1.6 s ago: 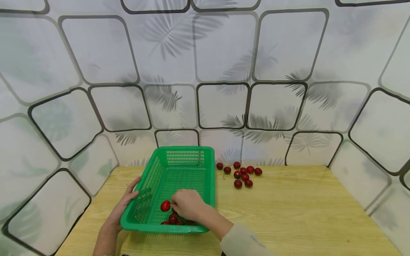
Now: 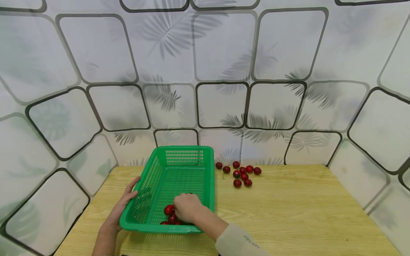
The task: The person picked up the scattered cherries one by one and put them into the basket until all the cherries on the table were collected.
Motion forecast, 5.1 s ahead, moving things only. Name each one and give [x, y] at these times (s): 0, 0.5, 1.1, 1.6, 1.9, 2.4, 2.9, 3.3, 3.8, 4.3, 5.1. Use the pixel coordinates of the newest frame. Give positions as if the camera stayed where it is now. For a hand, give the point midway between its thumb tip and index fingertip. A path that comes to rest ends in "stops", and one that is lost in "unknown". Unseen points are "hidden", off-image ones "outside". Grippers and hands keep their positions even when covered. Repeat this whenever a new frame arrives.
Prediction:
red cherry: [168, 210] [158, 209] stops
dark red cherry: [226, 169] [226, 169] [226, 169] [226, 169] [226, 169] [226, 169] [226, 169] [226, 170] [227, 172] [230, 168] [212, 159]
right hand: [180, 211] [180, 210] [175, 198] [218, 168] [223, 179] [220, 186] [222, 187] [219, 182] [223, 182] [226, 175] [210, 167]

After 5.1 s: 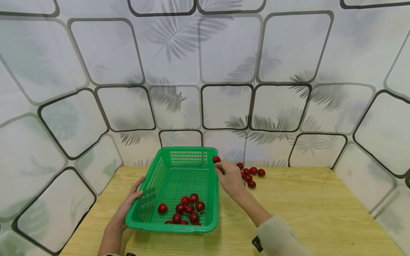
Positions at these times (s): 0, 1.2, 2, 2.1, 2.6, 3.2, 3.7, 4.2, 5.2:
dark red cherry: [217, 160] [175, 209] [175, 209] [177, 208] [180, 209] stops
right hand: [215, 167] [182, 206] [183, 213] [185, 213] [191, 214] [187, 213] [179, 203] [200, 179] [244, 176]

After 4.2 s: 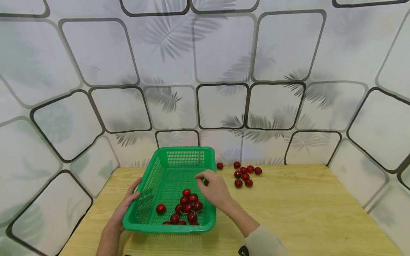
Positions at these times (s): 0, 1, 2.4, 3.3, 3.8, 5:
dark red cherry: [238, 183] [238, 183] [231, 174] [199, 181] [184, 200] [167, 217]
right hand: [197, 179] [241, 175] [240, 168] [209, 177] [195, 191] [178, 212]

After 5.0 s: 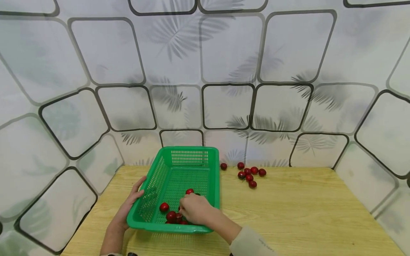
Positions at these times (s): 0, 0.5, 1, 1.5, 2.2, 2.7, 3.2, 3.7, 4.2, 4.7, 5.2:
right hand: [182, 211] [182, 216] [182, 217] [183, 216] [181, 213] [179, 209] [177, 201] [194, 183] [220, 173] [235, 184] [237, 185]

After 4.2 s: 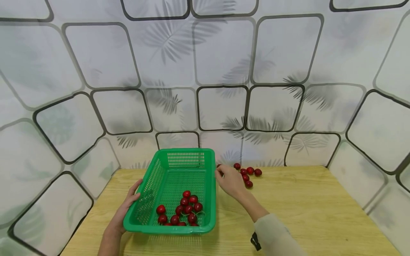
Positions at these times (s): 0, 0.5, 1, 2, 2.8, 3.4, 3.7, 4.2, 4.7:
red cherry: [246, 178] [246, 178] [246, 178] [246, 178] hidden hidden [240, 170] [226, 164] [197, 175]
right hand: [216, 174] [231, 184] [233, 185] [237, 189] [241, 185] [243, 183] [241, 175] [227, 169] [200, 180]

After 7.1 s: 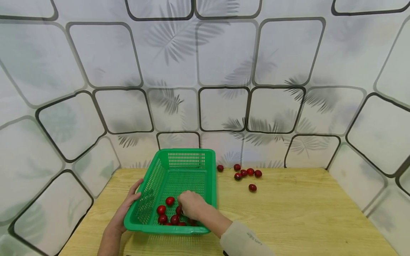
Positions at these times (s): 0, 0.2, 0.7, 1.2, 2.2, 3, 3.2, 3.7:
right hand: [184, 207] [184, 206] [178, 201] [184, 186] [258, 183] [257, 190] [259, 190] [257, 186]

